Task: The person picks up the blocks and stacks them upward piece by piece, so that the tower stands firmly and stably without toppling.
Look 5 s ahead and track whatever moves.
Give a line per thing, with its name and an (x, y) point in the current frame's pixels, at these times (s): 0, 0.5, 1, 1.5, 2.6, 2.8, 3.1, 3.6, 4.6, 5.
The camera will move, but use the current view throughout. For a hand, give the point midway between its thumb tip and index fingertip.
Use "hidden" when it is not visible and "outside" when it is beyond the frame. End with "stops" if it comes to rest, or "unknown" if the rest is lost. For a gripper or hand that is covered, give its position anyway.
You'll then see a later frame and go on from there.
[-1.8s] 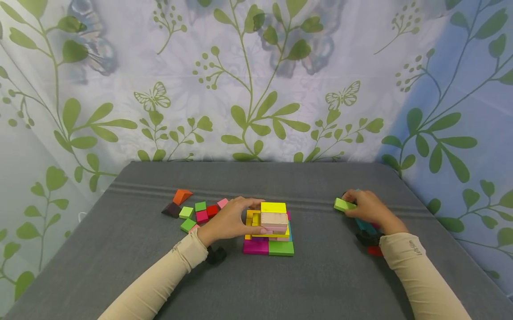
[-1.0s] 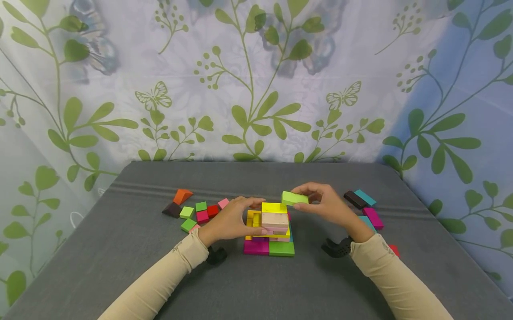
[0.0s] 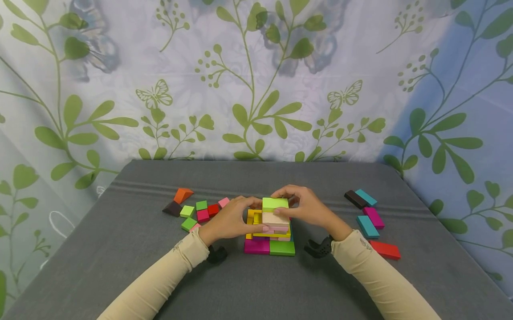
teal rectangular block: (368, 227) (368, 227) (368, 227) (368, 227) (312, 215) (303, 214) (288, 217) (279, 216) stops
right hand: (277, 206) (297, 204) (343, 208) (373, 222) (320, 218) (311, 218) (296, 222) (287, 221) (310, 218) (360, 227)

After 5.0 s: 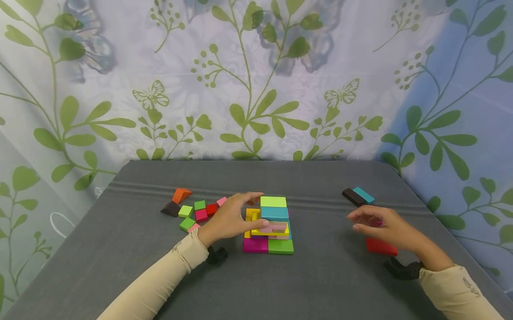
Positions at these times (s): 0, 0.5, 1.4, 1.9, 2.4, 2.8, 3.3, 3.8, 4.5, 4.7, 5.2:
red rectangular block: (382, 247) (383, 246) (333, 210) (292, 199) (274, 199) stops
magenta rectangular block: (374, 220) (374, 220) (374, 220) (374, 220) (374, 220) (374, 220) (374, 220) (374, 220) (374, 220) (373, 221) (355, 227)
right hand: (357, 225) (396, 250) (344, 216) (304, 202) (285, 201) (284, 201) (284, 201) (321, 182) (375, 211) (371, 218) (354, 223)

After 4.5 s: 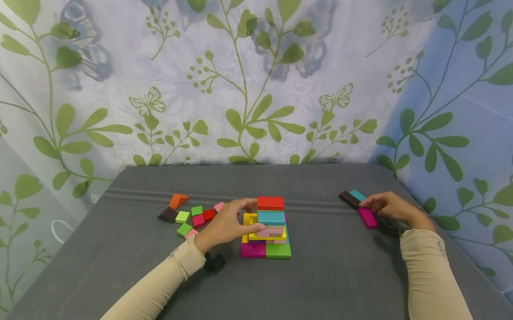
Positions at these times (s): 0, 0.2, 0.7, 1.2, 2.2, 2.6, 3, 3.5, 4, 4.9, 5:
magenta rectangular block: (368, 217) (367, 223) (350, 230) (344, 232) (287, 203) (275, 215) (272, 214) stops
light pink cube: (219, 206) (219, 206) (219, 206) (219, 206) (219, 206) (219, 206) (219, 206) (219, 206) (222, 205) (226, 204) (231, 198)
left hand: (264, 217) (264, 216) (264, 216) (264, 216) (264, 216) (264, 216) (264, 214) (263, 208) (252, 198) (226, 207) (232, 202)
right hand: (372, 213) (367, 220) (351, 226) (349, 228) (300, 206) (290, 220) (287, 216) (285, 209) (284, 208) stops

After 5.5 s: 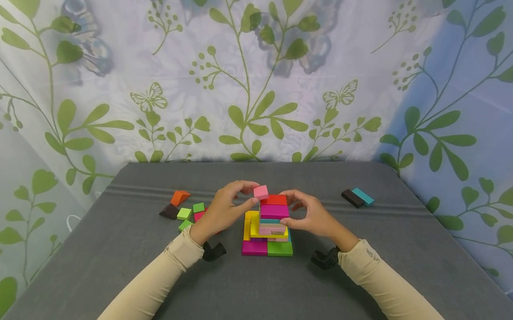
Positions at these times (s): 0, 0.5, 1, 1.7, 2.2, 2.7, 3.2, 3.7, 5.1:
red cube: (217, 226) (217, 226) (217, 226) (217, 226) (233, 196) (272, 181) (283, 197) stops
left hand: (261, 194) (268, 197) (263, 193) (218, 225) (237, 201) (274, 185) (285, 200) (283, 202) (222, 212)

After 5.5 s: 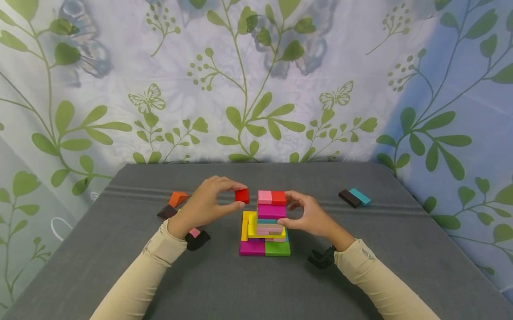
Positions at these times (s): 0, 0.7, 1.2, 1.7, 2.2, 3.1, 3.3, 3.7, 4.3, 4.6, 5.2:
red cube: (242, 196) (265, 207) stops
green cube: (196, 208) (196, 208) (196, 208) (196, 208) (197, 206) (198, 204) (210, 188) (252, 190) (280, 208) stops
left hand: (248, 200) (268, 210) (267, 208) (265, 205) (242, 194) (204, 205) (215, 193) (255, 194) (284, 210) (282, 210) (261, 199)

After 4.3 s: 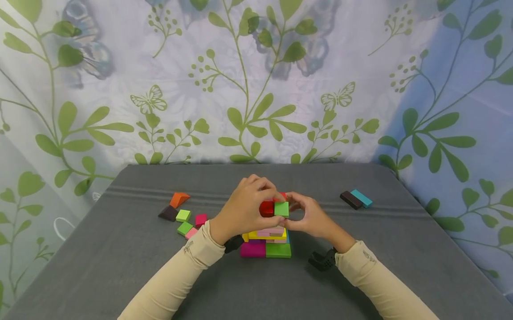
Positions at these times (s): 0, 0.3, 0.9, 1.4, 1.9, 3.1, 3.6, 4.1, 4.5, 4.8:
light green cube: (183, 215) (183, 215) (183, 215) (183, 216) (183, 216) (258, 189) (266, 194) stops
left hand: (284, 211) (283, 211) (262, 200) (205, 208) (188, 218) (263, 194) (271, 197) (263, 190) (233, 202) (211, 215)

